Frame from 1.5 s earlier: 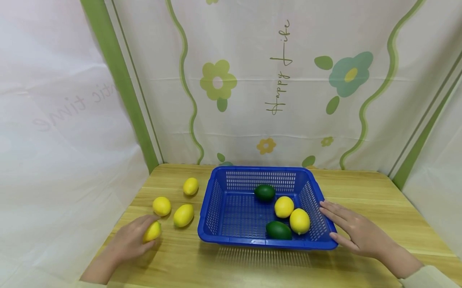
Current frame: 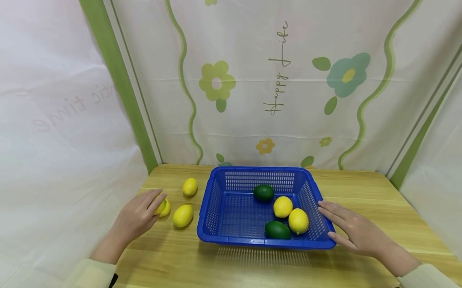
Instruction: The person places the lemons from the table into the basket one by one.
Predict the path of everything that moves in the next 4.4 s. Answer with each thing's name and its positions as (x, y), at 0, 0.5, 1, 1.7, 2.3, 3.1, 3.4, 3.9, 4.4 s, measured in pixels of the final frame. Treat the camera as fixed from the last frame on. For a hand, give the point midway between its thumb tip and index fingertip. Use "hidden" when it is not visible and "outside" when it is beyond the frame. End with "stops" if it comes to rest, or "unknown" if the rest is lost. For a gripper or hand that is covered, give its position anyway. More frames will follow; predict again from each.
yellow lemon: (157, 207) (165, 203) (174, 199) (188, 193) (195, 190) (214, 188) (222, 190) (231, 193) (233, 197)
left hand: (159, 203) (167, 199) (178, 194) (191, 192) (201, 189) (220, 187) (228, 190) (237, 195) (239, 199)

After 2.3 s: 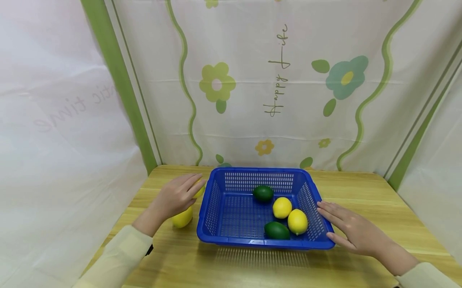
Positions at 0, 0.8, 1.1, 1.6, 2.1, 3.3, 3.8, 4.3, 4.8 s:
yellow lemon: (195, 190) (214, 189) (222, 190) (231, 194) (232, 197) (233, 202) (233, 202) (233, 202) (247, 201)
left hand: (201, 190) (219, 188) (228, 191) (237, 196) (239, 200) (237, 205) stops

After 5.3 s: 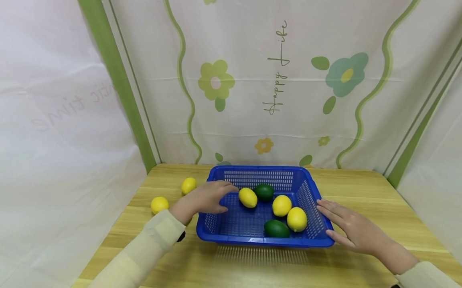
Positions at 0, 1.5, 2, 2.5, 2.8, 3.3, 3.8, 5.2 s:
left hand: (233, 202) (190, 201) (188, 207) (190, 211) (190, 212) (191, 216) (191, 217) (190, 209)

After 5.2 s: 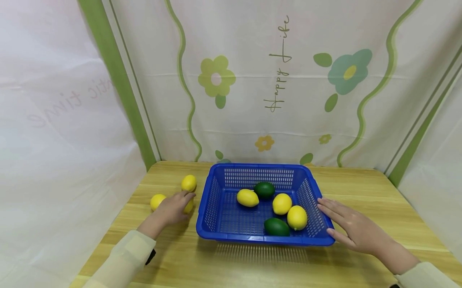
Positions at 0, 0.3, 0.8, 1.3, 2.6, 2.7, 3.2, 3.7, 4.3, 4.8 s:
yellow lemon: (185, 207) (185, 201) (185, 191) (187, 184) (201, 177) (202, 176) (211, 175) (220, 175) (228, 175) (231, 178)
left hand: (190, 207) (190, 201) (190, 190) (191, 182) (207, 175) (209, 175) (217, 174) (226, 174) (235, 175) (238, 179)

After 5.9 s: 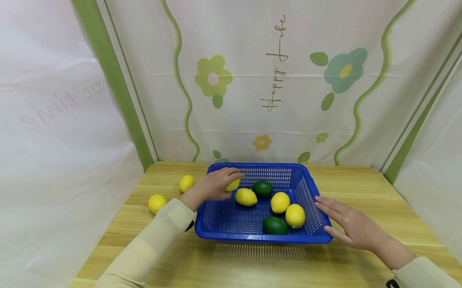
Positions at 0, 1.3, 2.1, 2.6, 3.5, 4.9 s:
yellow lemon: (231, 184) (231, 188) (231, 200) stops
left hand: (238, 186) (237, 191) (233, 190) (232, 189) (212, 180) (168, 194)

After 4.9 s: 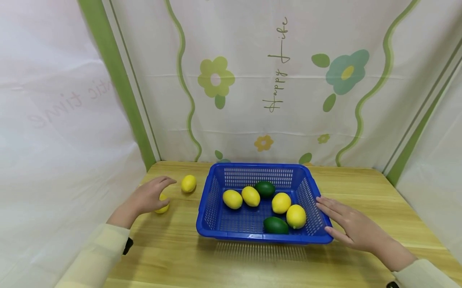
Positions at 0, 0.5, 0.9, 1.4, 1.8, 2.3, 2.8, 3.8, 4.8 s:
yellow lemon: (160, 204) (160, 204) (160, 204) (161, 205) (161, 205) (161, 205) (162, 204) (162, 195) (167, 184)
left hand: (171, 193) (167, 201) (165, 205) (165, 207) (164, 208) (164, 207) (164, 207) (164, 196) (169, 185)

